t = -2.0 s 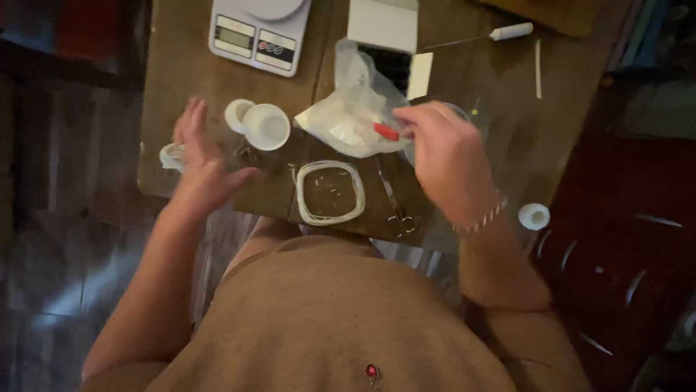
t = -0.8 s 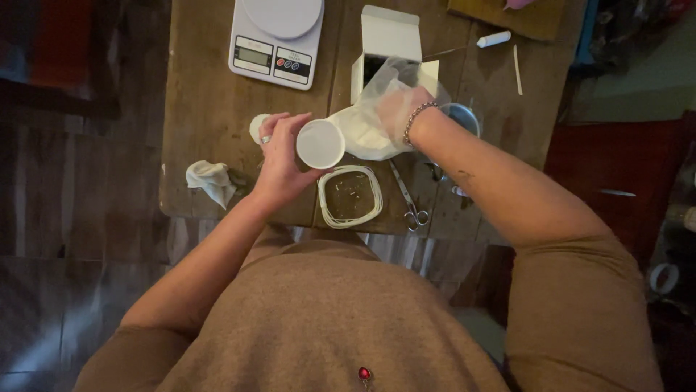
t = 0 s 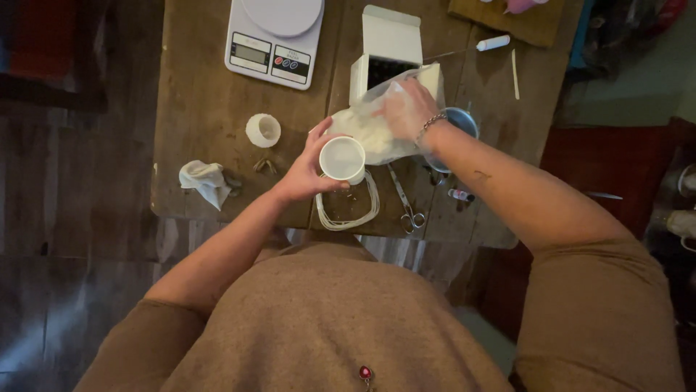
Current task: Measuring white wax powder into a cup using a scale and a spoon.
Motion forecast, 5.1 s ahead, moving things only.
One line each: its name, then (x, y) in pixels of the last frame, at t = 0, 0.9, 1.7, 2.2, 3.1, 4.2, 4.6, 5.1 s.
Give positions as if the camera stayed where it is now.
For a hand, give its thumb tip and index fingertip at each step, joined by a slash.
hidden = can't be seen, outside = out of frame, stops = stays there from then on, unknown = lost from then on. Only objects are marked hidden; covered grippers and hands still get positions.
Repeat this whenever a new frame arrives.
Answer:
white plastic cup: (343, 160) (339, 160) (368, 147) (373, 141) (369, 130) (339, 142) (338, 141) (332, 140)
red-handled metal spoon: hidden (398, 115) (443, 108) (458, 104) (445, 133) hidden hidden (396, 120)
left hand: (345, 188)/(346, 137) (344, 189)/(340, 133) (373, 182)/(365, 117) (380, 174)/(368, 108) (378, 166)/(361, 99) (339, 166)/(326, 113) (339, 162)/(323, 111) (337, 170)/(321, 108)
right hand: (388, 113)/(383, 114) (423, 114)/(418, 110) (478, 116)/(473, 109) (496, 115)/(488, 109) (480, 140)/(485, 130) (374, 119)/(381, 116) (388, 117)/(388, 117) (419, 121)/(415, 115)

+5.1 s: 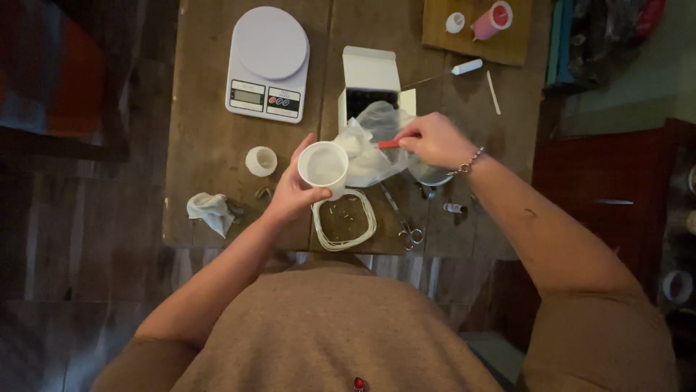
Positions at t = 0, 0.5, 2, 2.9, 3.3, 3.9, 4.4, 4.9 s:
white plastic cup: (323, 167) (334, 163) (348, 162) (326, 181) (329, 182) (324, 177) (321, 174) (321, 171)
red-handled metal spoon: (381, 145) (411, 136) (415, 162) hidden hidden hidden hidden (360, 156)
left hand: (329, 193)/(312, 139) (345, 195)/(333, 144) (361, 189)/(338, 140) (332, 206)/(316, 156) (333, 211)/(325, 156) (328, 203)/(322, 157) (327, 198)/(321, 160) (325, 195)/(320, 157)
right hand: (402, 144)/(398, 139) (438, 142)/(435, 138) (443, 166)/(445, 160) (385, 150)/(390, 147) (368, 156)/(366, 147) (365, 146)/(378, 150) (362, 160)/(370, 157) (363, 165)/(357, 159)

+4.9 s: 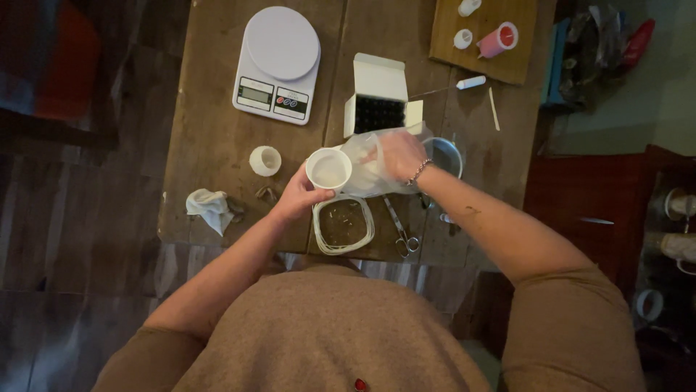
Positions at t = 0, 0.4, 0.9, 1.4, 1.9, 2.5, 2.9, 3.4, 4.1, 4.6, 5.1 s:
white plastic cup: (328, 170) (329, 169) (331, 169) (331, 162) (343, 164) (355, 165) (360, 162) (348, 162) (321, 176) stops
red-handled metal spoon: (368, 158) (383, 156) (396, 153) (415, 154) (435, 158) (456, 147) (402, 162) (456, 145) (393, 155) (368, 159) (384, 160)
left hand: (332, 194)/(328, 156) (332, 194)/(329, 155) (335, 196)/(328, 152) (342, 192)/(330, 144) (351, 193)/(339, 143) (361, 193)/(346, 144) (369, 190)/(351, 140) (361, 190)/(339, 141) (335, 201)/(334, 176) stops
right hand: (370, 167)/(364, 161) (390, 156)/(387, 151) (421, 156)/(413, 150) (441, 160)/(432, 153) (461, 166)/(452, 159) (489, 158)/(477, 149) (431, 168)/(421, 160) (487, 162)/(477, 151) (372, 155)/(377, 155) (375, 159)/(365, 163) (393, 160)/(386, 155)

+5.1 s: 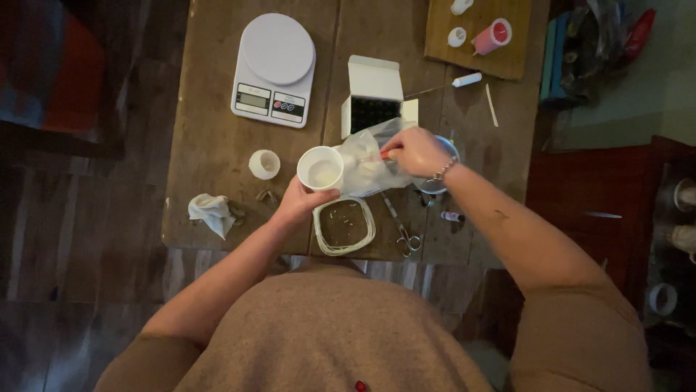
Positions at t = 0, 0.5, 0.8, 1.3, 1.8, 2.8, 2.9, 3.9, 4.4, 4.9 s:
white plastic cup: (321, 170) (333, 170) (342, 170) (346, 170) (348, 172) (320, 186) (317, 185) (317, 178) (319, 177) (332, 176)
red-handled metal spoon: (381, 156) (413, 152) (423, 155) (431, 151) (413, 163) hidden hidden (374, 164) (389, 163) (407, 160)
left hand: (335, 194)/(332, 170) (348, 194)/(329, 154) (355, 195)/(334, 153) (358, 196)/(338, 152) (360, 196)/(339, 151) (338, 210)/(324, 170) (336, 206)/(324, 175) (333, 200)/(328, 176) (338, 202)/(325, 159) (349, 202)/(333, 161)
right hand: (390, 155)/(383, 151) (442, 158)/(432, 150) (452, 162)/(441, 156) (457, 160)/(448, 154) (446, 167)/(435, 159) (393, 151)/(394, 151) (384, 150)/(387, 152) (385, 163)/(380, 157) (412, 166)/(403, 160) (432, 166)/(423, 161)

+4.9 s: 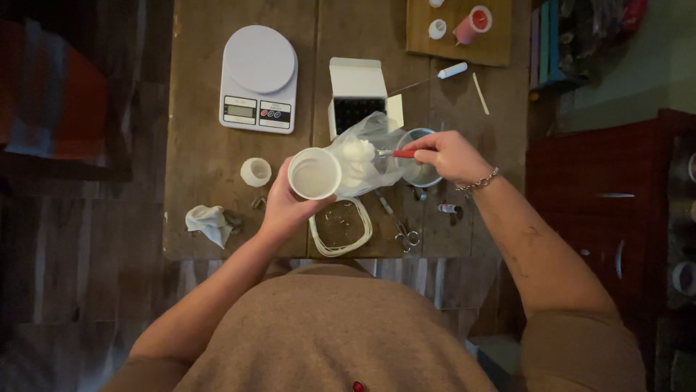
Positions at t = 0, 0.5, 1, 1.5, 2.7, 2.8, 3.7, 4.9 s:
white plastic cup: (314, 174) (328, 173) (340, 168) (338, 164) (291, 197) (283, 197) (275, 183) (167, 92)
red-handled metal spoon: (391, 152) (411, 149) (419, 140) (366, 160) hidden hidden hidden (346, 148)
left hand: (333, 199)/(314, 160) (342, 197)/(317, 157) (354, 194)/(328, 150) (356, 189)/(327, 144) (311, 217)/(289, 179) (305, 219)/(282, 180) (290, 201)/(270, 165) (203, 120)/(184, 96)
right hand: (417, 157)/(408, 153) (438, 154)/(426, 148) (449, 146)/(438, 139) (394, 164)/(384, 154) (370, 141)/(382, 136) (380, 136)/(383, 137) (366, 163)/(381, 156) (266, 131)/(259, 111)

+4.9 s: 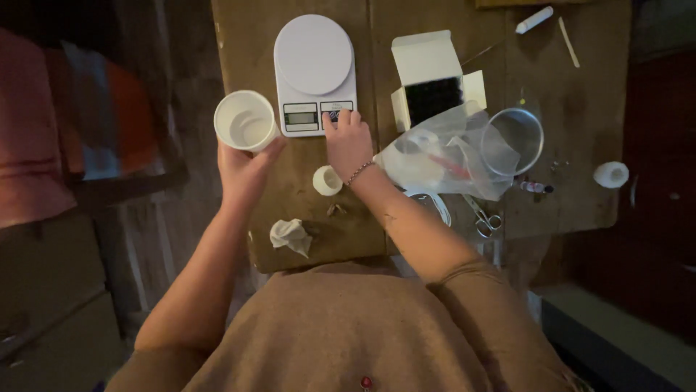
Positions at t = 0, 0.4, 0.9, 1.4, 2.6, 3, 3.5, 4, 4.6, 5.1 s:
white plastic cup: (246, 121) (282, 54) (305, 40) (302, 36) (305, 31) (305, 31) (313, 26) (303, 23) (313, 22) (304, 22)
left hand: (281, 141)/(259, 119) (311, 81)/(281, 47) (322, 64)/(293, 23) (322, 70)/(283, 16) (300, 73)/(254, 22) (303, 78)/(256, 11) (327, 65)/outside (318, 57)/outside (327, 51)/outside (321, 52)/outside
right hand: (334, 132)/(325, 112) (355, 151)/(342, 124) (378, 222)/(364, 209) (377, 224)/(362, 209) (430, 218)/(417, 210) (570, 208)/(578, 219) (577, 262)/(565, 253) (559, 268)/(549, 259) (557, 275)/(546, 265) (552, 271)/(540, 262)

